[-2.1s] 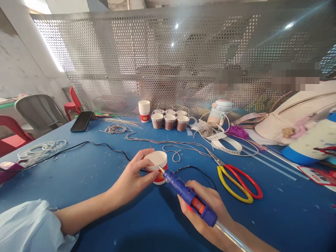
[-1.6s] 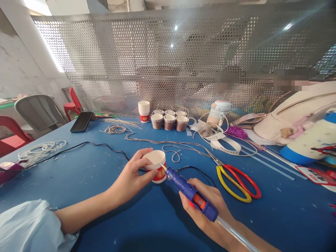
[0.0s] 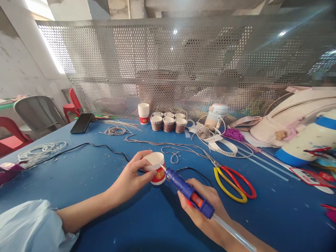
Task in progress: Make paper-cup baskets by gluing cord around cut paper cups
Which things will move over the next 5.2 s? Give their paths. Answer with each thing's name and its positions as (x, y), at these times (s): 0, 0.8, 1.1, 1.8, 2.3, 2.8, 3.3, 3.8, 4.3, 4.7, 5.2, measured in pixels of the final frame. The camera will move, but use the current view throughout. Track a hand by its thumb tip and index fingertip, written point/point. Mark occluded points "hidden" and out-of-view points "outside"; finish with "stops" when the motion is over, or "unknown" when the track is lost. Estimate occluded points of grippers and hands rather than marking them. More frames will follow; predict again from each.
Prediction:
blue hot glue gun: (188, 192) (185, 195) (185, 195) (185, 196) (184, 196) (186, 196) (186, 194) (183, 197) (187, 193) stops
right hand: (182, 193)/(189, 201) (182, 195)/(184, 203) (181, 197)/(184, 204) (181, 196)/(183, 204) (181, 197)/(183, 205) (181, 195)/(186, 206) (180, 193)/(186, 206) (180, 197)/(184, 208) (181, 193)/(190, 206) (180, 196)/(186, 208) (179, 194)/(186, 206)

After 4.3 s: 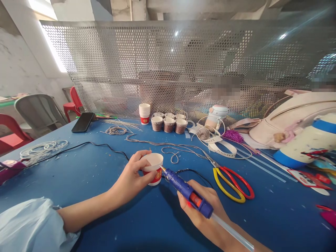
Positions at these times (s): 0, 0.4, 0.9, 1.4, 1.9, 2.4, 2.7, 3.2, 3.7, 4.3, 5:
red and white paper cup: (153, 169) (155, 169) (155, 170) (154, 170) (154, 169) (154, 170) (155, 171) (155, 170) (154, 168) (141, 150) (132, 167)
blue hot glue gun: (187, 193) (185, 196) (186, 194) (188, 190) (188, 192) (187, 195) (186, 194) (185, 195) (185, 195) (169, 197) (177, 190)
left hand: (154, 171)/(151, 177) (155, 170)/(152, 177) (156, 171)/(154, 178) (155, 170)/(154, 176) (155, 170)/(155, 175) (155, 171)/(153, 177) (156, 172)/(152, 178) (156, 172)/(151, 178) (156, 172)/(151, 179) (142, 155)/(140, 154) (133, 178)/(133, 171)
right hand: (182, 192)/(190, 205) (180, 195)/(186, 207) (179, 193)/(186, 204) (181, 190)/(189, 202) (181, 190)/(189, 203) (180, 193)/(190, 206) (178, 192)/(186, 204) (178, 194)/(186, 206) (178, 193)/(185, 205) (170, 201)/(182, 209) (179, 194)/(182, 194)

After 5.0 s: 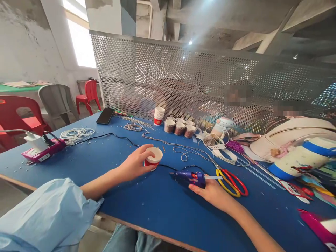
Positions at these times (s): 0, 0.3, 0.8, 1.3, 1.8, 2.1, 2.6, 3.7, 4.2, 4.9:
red and white paper cup: (153, 157) (150, 158) (149, 161) (156, 164) (156, 164) (156, 164) (156, 164) (156, 164) (156, 164) (155, 169)
short piece of cord: hidden hidden hidden hidden hidden hidden (128, 112) (171, 117) (242, 103) (177, 224)
left hand: (155, 165)/(154, 161) (149, 170)/(153, 158) (149, 167)/(153, 151) (152, 176)/(157, 155) (137, 130)/(138, 130) (146, 125)/(145, 123) (136, 98)/(136, 99) (163, 124)/(163, 127) (148, 138)/(148, 140) (155, 170)/(155, 174)
right hand: (190, 184)/(191, 185) (198, 192)/(196, 181) (203, 192)/(201, 180) (215, 177)/(210, 174) (202, 157)/(201, 157) (203, 160)/(201, 161) (217, 126)/(215, 128) (183, 109)/(188, 108) (266, 75)/(277, 83) (172, 191)/(169, 193)

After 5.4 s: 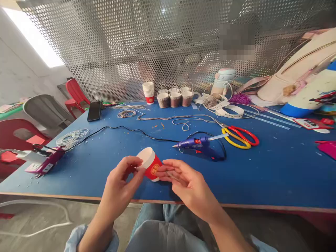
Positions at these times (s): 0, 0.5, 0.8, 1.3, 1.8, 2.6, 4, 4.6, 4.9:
red and white paper cup: (150, 165) (151, 163) (153, 167) (156, 187) (156, 176) (152, 162) (150, 168) (141, 155) (149, 138)
short piece of cord: (167, 178) (181, 187) (181, 189) (177, 189) (151, 172) (148, 162) (151, 170) (163, 181) (160, 166)
left hand: (141, 169)/(142, 165) (147, 177)/(152, 177) (146, 176)/(143, 171) (143, 177)/(139, 173) (145, 172)/(146, 174) (149, 164)/(151, 167) (145, 172)/(143, 180) (134, 161)/(133, 169) (143, 139)/(143, 144)
right hand: (169, 183)/(162, 165) (165, 178)/(158, 179) (165, 177)/(159, 175) (165, 181)/(155, 174) (159, 173)/(153, 176) (154, 162)/(150, 166) (160, 166)/(154, 169) (214, 154)/(216, 151) (195, 151)/(194, 149)

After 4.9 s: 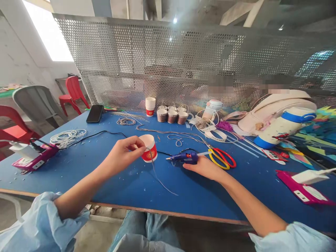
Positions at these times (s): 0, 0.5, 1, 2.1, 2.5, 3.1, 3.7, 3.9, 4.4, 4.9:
red and white paper cup: (148, 148) (154, 143) (155, 144) (154, 143) (154, 144) (154, 146) stops
blue hot glue gun: (185, 158) (187, 135) (177, 150) (173, 159) (172, 160) (171, 162) (172, 163) (173, 162) (174, 161) (172, 163)
short piece of cord: (156, 175) (157, 164) (157, 163) (157, 165) stops
left hand: (145, 148)/(143, 153) (151, 139)/(151, 142) (151, 141)/(150, 145) (148, 148)/(150, 148) (150, 146)/(151, 148) (150, 148)/(151, 151) stops
right hand: (184, 165)/(183, 164) (181, 143)/(180, 149) (173, 155)/(173, 160) (170, 162)/(171, 166) (170, 164)/(170, 167) (170, 165)/(170, 166) (171, 166)/(170, 168) stops

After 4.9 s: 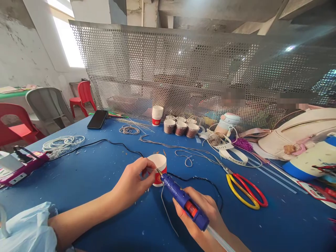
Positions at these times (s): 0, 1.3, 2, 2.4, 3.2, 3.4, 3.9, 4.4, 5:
red and white paper cup: (158, 170) (158, 174) (155, 169) (151, 164) (148, 161) (147, 159) (151, 168) (151, 165) (152, 165)
blue hot glue gun: (183, 200) (189, 195) (198, 169) (180, 153) (180, 157) stops
short piece of cord: (162, 198) (163, 200) (162, 199) (162, 197) (164, 205) (163, 206) (166, 204) stops
left hand: (153, 171)/(153, 174) (151, 171)/(152, 173) (147, 168)/(148, 168) (144, 165)/(145, 166) (139, 163)/(140, 164) (138, 163)/(140, 163) (143, 170)/(144, 172) (145, 173)/(149, 174) (148, 173)/(149, 176)
right hand: (179, 200)/(180, 206) (181, 194)/(186, 206) (187, 172)/(190, 180) (173, 155)/(173, 157) (159, 183)/(155, 184) (150, 184)/(148, 184) (161, 177)/(159, 181) (158, 175)/(158, 181) (157, 174)/(158, 180)

